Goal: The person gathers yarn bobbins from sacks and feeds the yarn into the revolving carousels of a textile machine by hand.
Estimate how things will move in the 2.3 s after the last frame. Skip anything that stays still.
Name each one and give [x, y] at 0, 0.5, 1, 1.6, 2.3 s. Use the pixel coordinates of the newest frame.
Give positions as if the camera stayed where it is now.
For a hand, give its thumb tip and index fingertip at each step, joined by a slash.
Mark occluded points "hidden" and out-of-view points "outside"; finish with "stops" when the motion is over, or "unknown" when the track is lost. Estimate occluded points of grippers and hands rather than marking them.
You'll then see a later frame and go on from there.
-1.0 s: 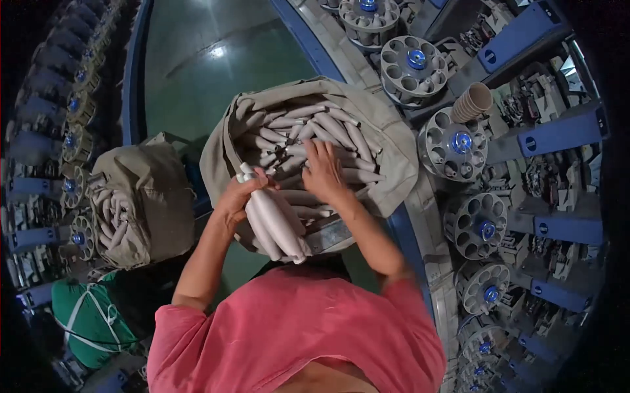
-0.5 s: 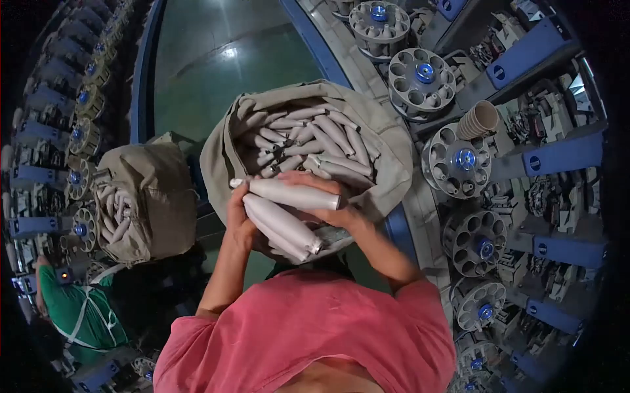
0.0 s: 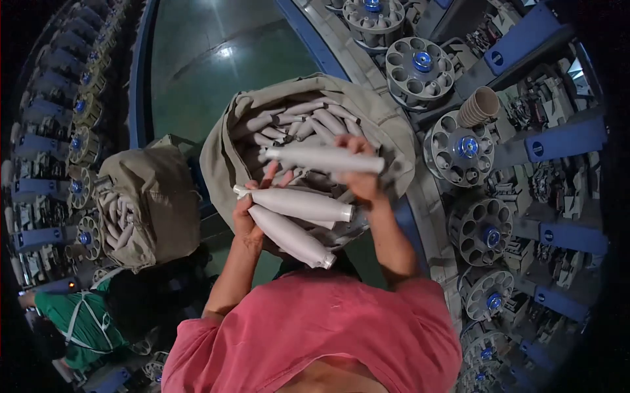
bunch of pale pink yarn bobbins: [293, 222] [214, 209] [265, 220] [314, 222] [431, 309]
pale pink yarn bobbin: [325, 160] [212, 176] hidden hidden hidden
pale pink yarn bobbin: hidden [348, 131] [356, 149] [369, 183] hidden
left hand: [252, 199]/[256, 186] [180, 218]/[176, 204] [236, 223]/[231, 210] [302, 200]/[312, 169] [447, 294]/[454, 281]
right hand: [342, 174]/[346, 155] [341, 155]/[342, 137] [247, 137]/[247, 134] [367, 213]/[385, 192] [472, 380]/[470, 375]

